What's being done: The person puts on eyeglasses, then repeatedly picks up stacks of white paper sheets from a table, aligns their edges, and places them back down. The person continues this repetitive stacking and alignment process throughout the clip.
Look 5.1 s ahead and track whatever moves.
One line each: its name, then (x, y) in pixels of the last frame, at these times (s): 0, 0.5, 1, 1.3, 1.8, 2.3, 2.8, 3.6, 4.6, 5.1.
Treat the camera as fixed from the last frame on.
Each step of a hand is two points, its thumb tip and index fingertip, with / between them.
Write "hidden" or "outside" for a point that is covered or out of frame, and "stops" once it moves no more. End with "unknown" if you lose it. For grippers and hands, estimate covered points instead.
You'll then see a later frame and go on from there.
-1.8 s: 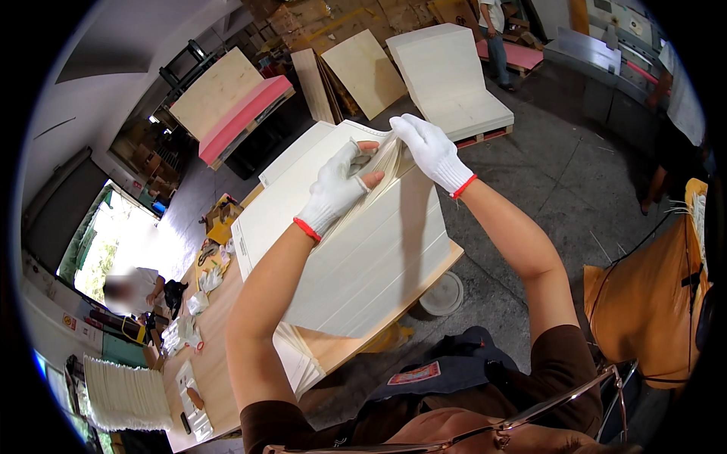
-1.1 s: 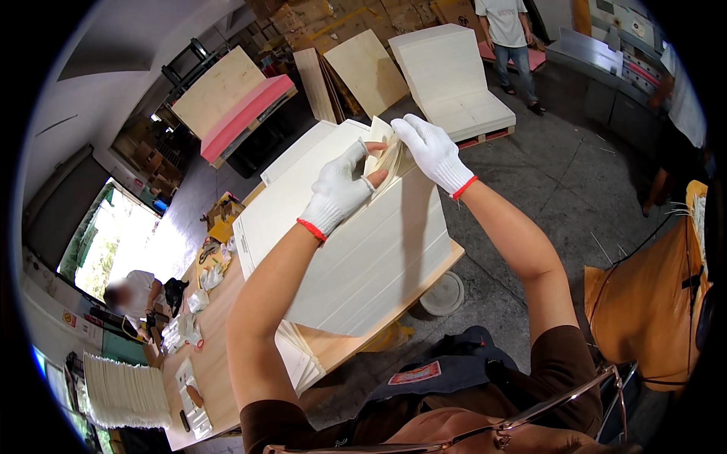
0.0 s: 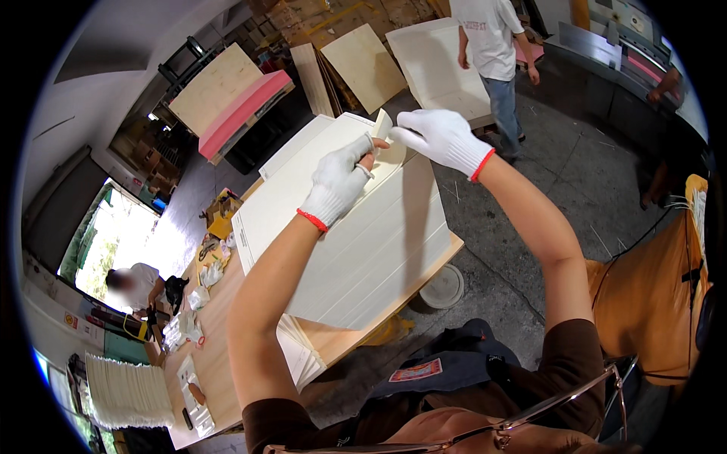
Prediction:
left hand: (368, 156)/(381, 147) (381, 176)/(384, 152) (379, 164)/(380, 130) (375, 156)/(374, 130) (384, 164)/(377, 147) (377, 159)/(378, 140) (378, 159)/(379, 143) (381, 161)/(387, 143) (393, 176)/(393, 159) (388, 169)/(392, 147)
right hand: (393, 133)/(412, 132) (395, 117)/(407, 138) (401, 155)/(427, 154) (392, 136)/(407, 131) (394, 116)/(393, 129) (396, 119)/(394, 127) (396, 121)/(397, 132) (397, 119)/(400, 135) (411, 135)/(420, 141) (408, 148)/(426, 154)

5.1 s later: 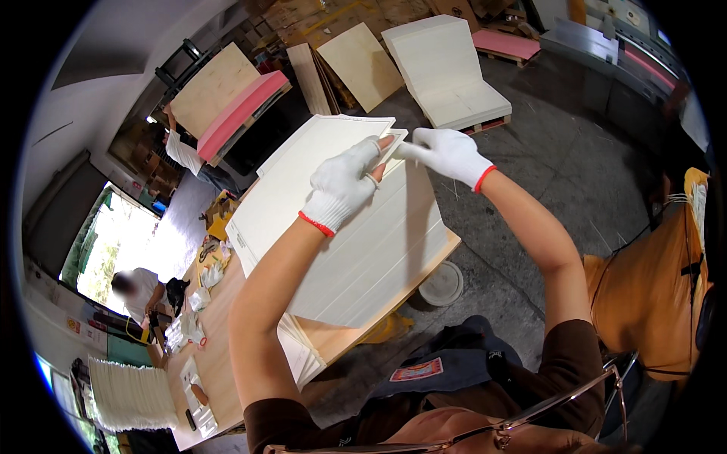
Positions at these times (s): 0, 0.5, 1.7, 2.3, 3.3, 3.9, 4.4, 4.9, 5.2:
bunch of white paper sheets: (296, 179) (294, 176) (294, 177) (295, 177) (298, 175) (297, 176) (301, 193) (334, 242) (304, 278)
left hand: (383, 167)/(387, 145) (375, 153)/(371, 136) (380, 167)/(376, 150) (383, 171)/(380, 154) (375, 167)/(381, 156) (381, 173)/(386, 152) (379, 254)/(379, 233) (272, 306)/(317, 285) (298, 330)/(299, 312)
right hand: (403, 146)/(421, 151) (383, 125)/(389, 130) (393, 119)/(401, 135) (393, 121)/(403, 137) (397, 129)/(409, 148) (401, 125)/(413, 140) (353, 164)/(352, 166) (452, 183)/(442, 189) (432, 185)/(421, 188)

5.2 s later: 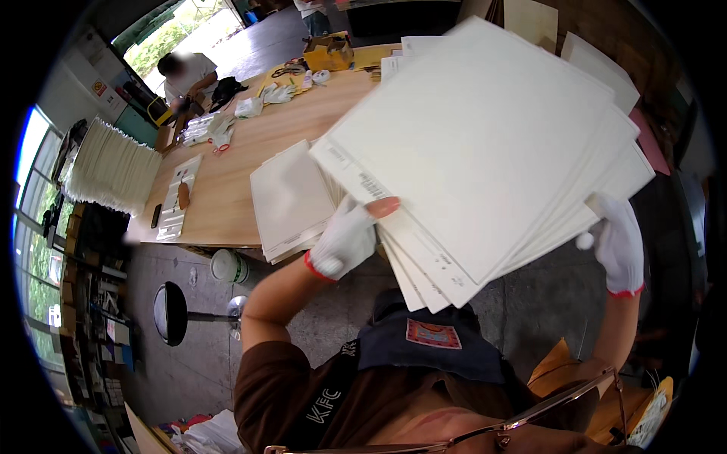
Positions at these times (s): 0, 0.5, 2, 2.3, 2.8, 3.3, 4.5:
bunch of white paper sheets: (471, 159) (259, 142) (375, 220) stops
bunch of white paper sheets: (390, 68) (390, 68) (454, 75) (468, 81) (469, 81) stops
left hand: (392, 199)/(393, 181) (269, 232)/(266, 222) (529, 115)/(532, 108) (542, 125)/(550, 119) (552, 137)/(556, 116) (550, 129)/(556, 116) (552, 122)/(562, 123)
right hand: (604, 192)/(589, 183) (314, 215)/(320, 203) (572, 134)/(582, 151) (579, 117)/(583, 125) (590, 114)/(579, 126) (591, 114)/(581, 126) (579, 138)/(587, 142)

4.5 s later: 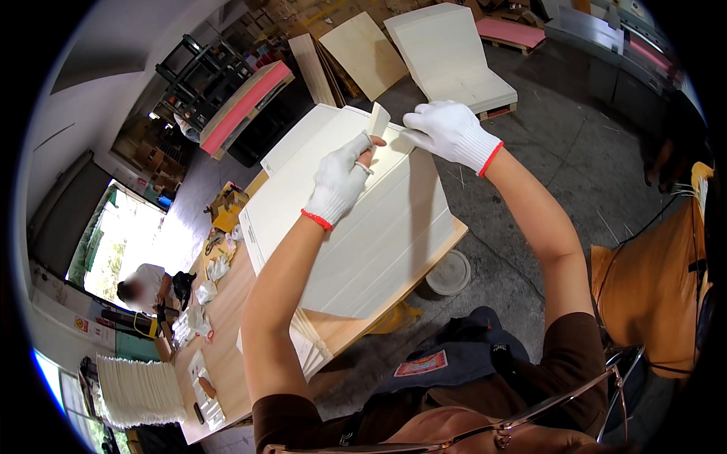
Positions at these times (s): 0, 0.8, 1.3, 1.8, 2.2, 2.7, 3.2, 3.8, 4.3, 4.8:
left hand: (369, 154)/(381, 141) (383, 166)/(384, 143) (376, 151)/(376, 123) (380, 160)/(374, 140) (379, 155)/(374, 133) (379, 156)/(380, 138) (384, 159)/(384, 142) (376, 155)/(385, 147) (390, 164)/(386, 147) (381, 162)/(385, 140)
right hand: (404, 136)/(419, 127) (401, 110)/(412, 127) (403, 144)/(425, 137) (391, 108)/(397, 126) (395, 111)/(400, 127) (395, 113)/(399, 126) (395, 115)/(405, 126) (396, 121)/(401, 129) (399, 116)/(412, 138) (403, 147)/(429, 147)

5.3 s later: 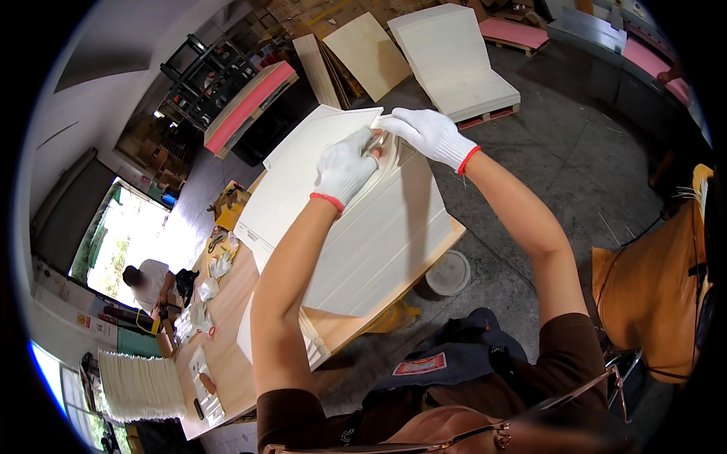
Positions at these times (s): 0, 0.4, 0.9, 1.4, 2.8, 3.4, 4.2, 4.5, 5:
bunch of white paper sheets: (300, 174) (302, 174) (302, 174) (302, 174) (302, 174) (298, 191) (301, 281) (241, 305) (268, 344)
left hand: (379, 150)/(375, 136) (385, 162)/(378, 146) (377, 154)/(375, 134) (386, 161)/(381, 147) (390, 164)/(386, 145) (383, 180)/(369, 147) (319, 317)/(324, 301) (289, 372)/(279, 358) (296, 366)/(295, 364)
right hand: (385, 129)/(392, 129) (393, 117)/(398, 129) (394, 116)/(401, 133) (396, 118)/(399, 129) (398, 122)/(400, 127) (376, 135)/(372, 137) (456, 187)/(440, 188) (314, 267)/(308, 267) (300, 341)/(315, 341)

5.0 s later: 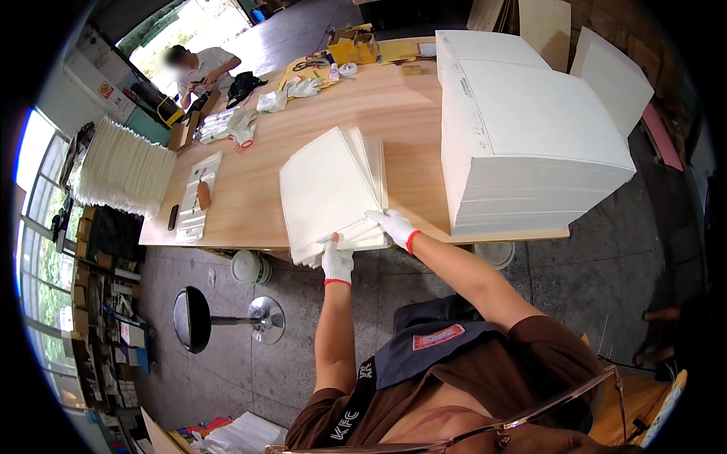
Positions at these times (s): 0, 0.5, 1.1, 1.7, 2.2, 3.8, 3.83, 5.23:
bunch of white paper sheets: (326, 193) (328, 188) (399, 169) stops
bunch of white paper sheets: (536, 109) (536, 109) (536, 109) (522, 89) (532, 91) stops
left hand: (331, 233)/(328, 229) (331, 233)/(335, 230) (504, 202)/(521, 187) (586, 138)/(586, 127) (597, 145)/(600, 128) (599, 151)/(602, 133) stops
right hand: (366, 212)/(374, 221) (377, 209)/(374, 216) (580, 204)/(569, 204) (614, 142)/(622, 150) (631, 130)/(613, 137) (629, 133)/(614, 137) (629, 133)/(614, 138) (627, 136)/(614, 144)

